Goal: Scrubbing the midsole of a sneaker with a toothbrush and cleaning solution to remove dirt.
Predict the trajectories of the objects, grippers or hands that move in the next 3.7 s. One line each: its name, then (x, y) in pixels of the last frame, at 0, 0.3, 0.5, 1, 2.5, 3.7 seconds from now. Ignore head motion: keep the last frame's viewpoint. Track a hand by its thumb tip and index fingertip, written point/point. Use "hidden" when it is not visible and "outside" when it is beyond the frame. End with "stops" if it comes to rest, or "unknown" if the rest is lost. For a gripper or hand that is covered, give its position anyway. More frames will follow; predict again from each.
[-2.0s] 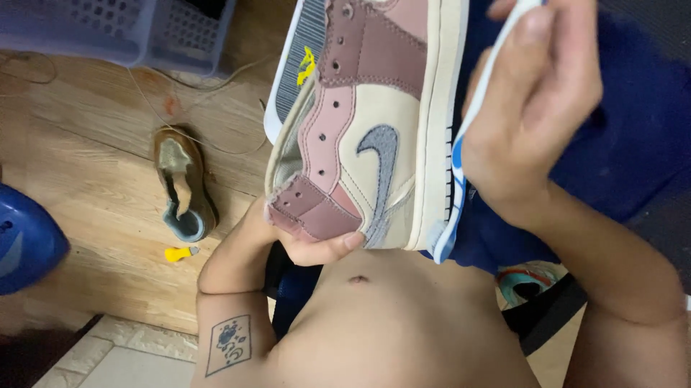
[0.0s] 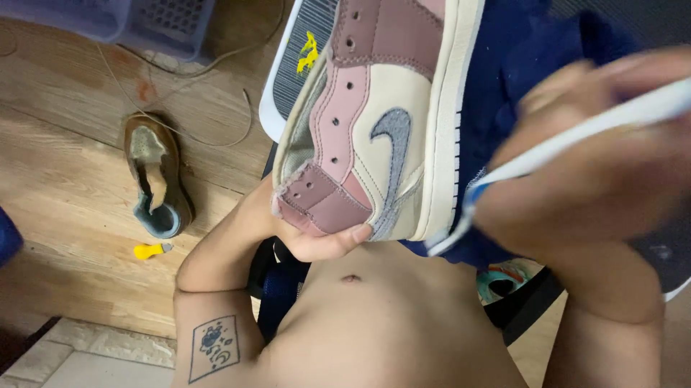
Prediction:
pink and cream high-top sneaker: (377, 92) (381, 88) (378, 86) (385, 132) (400, 147) (401, 140)
white and blue toothbrush: (529, 157) (526, 125) (511, 90) hidden (539, 16) hidden
left hand: (368, 228)/(330, 216) (368, 228)/(330, 218) (366, 229)/(326, 214) (325, 250)/(306, 233) (332, 250)/(326, 226) (332, 249)/(331, 219)
right hand: (613, 102)/(608, 125) (646, 50)/(619, 86) outside unknown

